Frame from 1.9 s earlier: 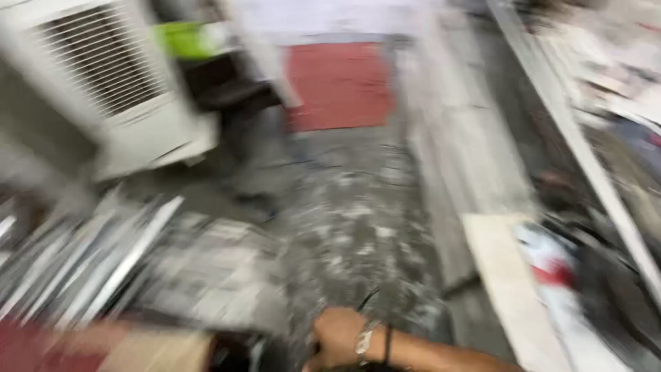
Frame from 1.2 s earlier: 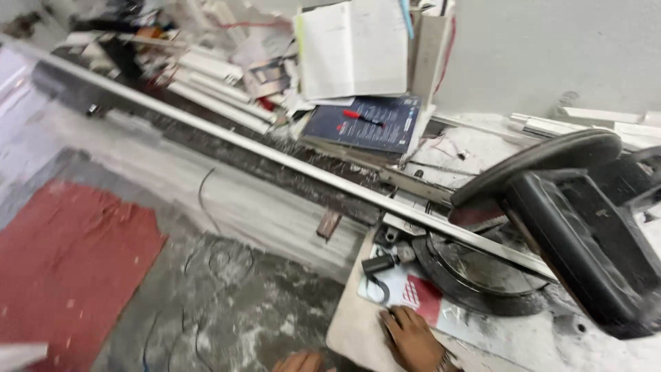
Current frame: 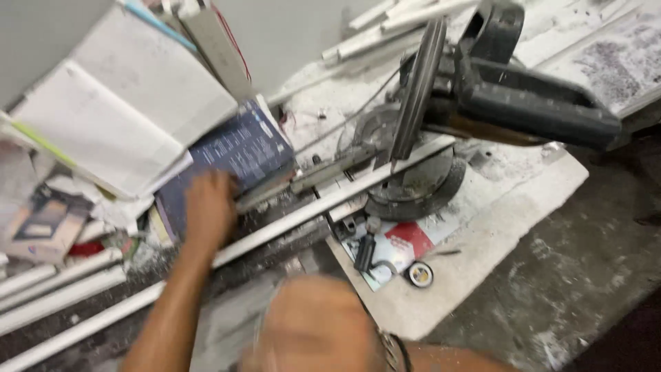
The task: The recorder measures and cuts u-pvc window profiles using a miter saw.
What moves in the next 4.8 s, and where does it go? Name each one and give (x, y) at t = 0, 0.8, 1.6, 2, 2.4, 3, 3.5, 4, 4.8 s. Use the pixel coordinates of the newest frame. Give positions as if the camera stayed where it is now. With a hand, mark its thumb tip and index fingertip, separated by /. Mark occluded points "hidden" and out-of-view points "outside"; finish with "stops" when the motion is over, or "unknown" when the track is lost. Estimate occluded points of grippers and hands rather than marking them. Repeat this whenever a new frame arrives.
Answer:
long white u-PVC profile: (243, 246) (243, 246) (260, 234) (235, 247) (214, 246) (220, 238) (247, 224) (287, 193) (257, 216)
black marker pen with red end: (237, 173) (280, 250) (465, 293) (417, 259) (366, 212) (368, 173) (445, 244) (478, 92) (450, 140)
red marker cap: hidden (246, 215) (210, 152) stops
miter saw: (454, 114) (454, 114) (454, 114) (454, 114) (454, 114) (454, 114) (454, 114) (443, 116) (436, 136)
left hand: (229, 197)/(232, 192) (230, 222)/(236, 220) (265, 245)/(251, 231) (210, 277)/(198, 254) (195, 269)/(189, 243) (246, 235)/(250, 217) (292, 208)/(287, 200) (289, 212)/(281, 204) (288, 210)/(284, 199)
right hand: (251, 348)/(241, 306) (286, 259)/(290, 254) (468, 272)/(443, 264) (385, 242)/(383, 233) (351, 205)/(352, 224) (355, 169)/(350, 184) (403, 204)/(375, 195) (446, 86)/(483, 80) (425, 138)/(449, 119)

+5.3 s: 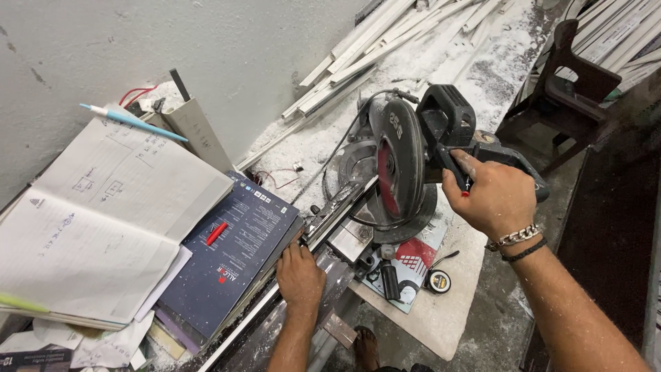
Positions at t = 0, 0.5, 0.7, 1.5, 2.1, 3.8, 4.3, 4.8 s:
long white u-PVC profile: (277, 287) (276, 290) (277, 290) (271, 293) (274, 296) outside stops
black marker pen with red end: (454, 172) (450, 181) (448, 186) (441, 197) (525, 58) hidden hidden (434, 248)
miter saw: (418, 160) (416, 163) (416, 165) (416, 173) (417, 124) (392, 172) stops
left hand: (308, 266)/(301, 253) (307, 264)/(302, 253) (307, 263)/(302, 253) (311, 267)/(303, 253) (307, 273)/(300, 258) outside (76, 326)/(68, 319) (45, 344)/(27, 349)
right hand: (446, 173)/(454, 153) (444, 181)/(452, 161) (442, 186)/(450, 165) (435, 197)/(443, 178) (482, 74)/(505, 77) unknown

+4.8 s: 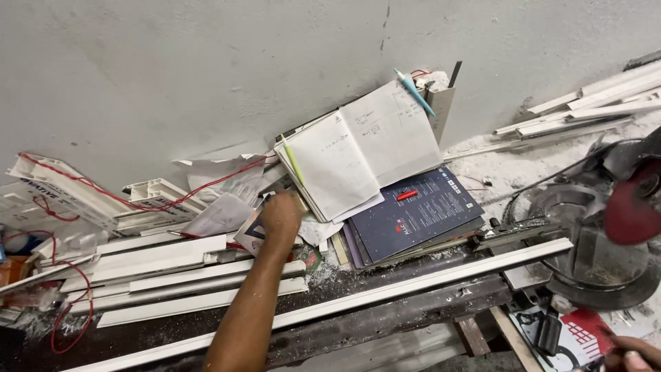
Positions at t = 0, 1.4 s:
black marker pen with red end: (618, 342) outside
miter saw: (615, 222) (656, 199)
paintbrush with red handle: (296, 200) outside
left hand: (290, 203)/(281, 201) outside
right hand: (620, 346)/(603, 340) outside

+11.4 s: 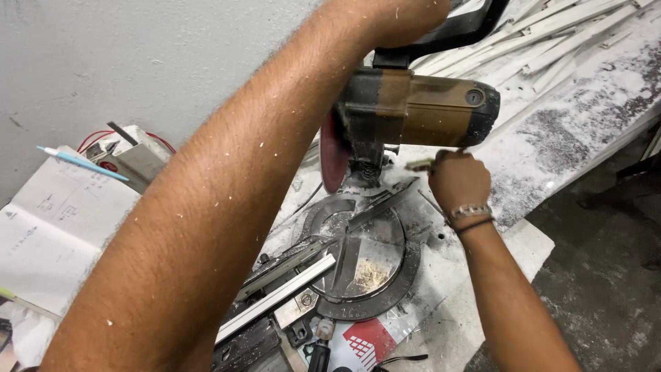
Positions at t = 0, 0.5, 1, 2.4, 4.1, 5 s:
long white u-PVC profile: (275, 299) (275, 299) (275, 299) (275, 299) (378, 363) (224, 348)
black marker pen with red end: (458, 153) (443, 151) hidden hidden (448, 362) (383, 366)
miter saw: (377, 139) (372, 140) hidden hidden (369, 218) (369, 218)
paintbrush with red handle: (426, 165) (412, 175) (368, 195) outside (26, 318) (26, 318)
left hand: outside/(428, 9) (435, 1)/(412, 9) unknown
right hand: (428, 167)/(438, 171) (416, 173)/(426, 178) (379, 215)/(386, 210) outside/(199, 366) (436, 335)/(414, 330) outside/(365, 355)

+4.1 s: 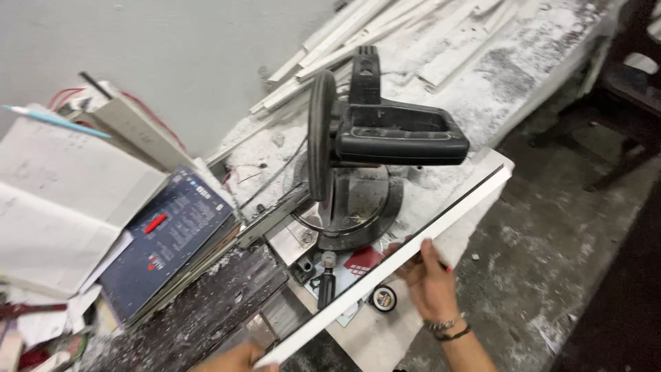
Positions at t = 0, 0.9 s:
long white u-PVC profile: (382, 271) (241, 283)
black marker pen with red end: (441, 263) (383, 288)
left hand: (271, 365)/(260, 363) (227, 318)/(220, 299)
right hand: (428, 243)/(408, 245) (373, 317)/(366, 282)

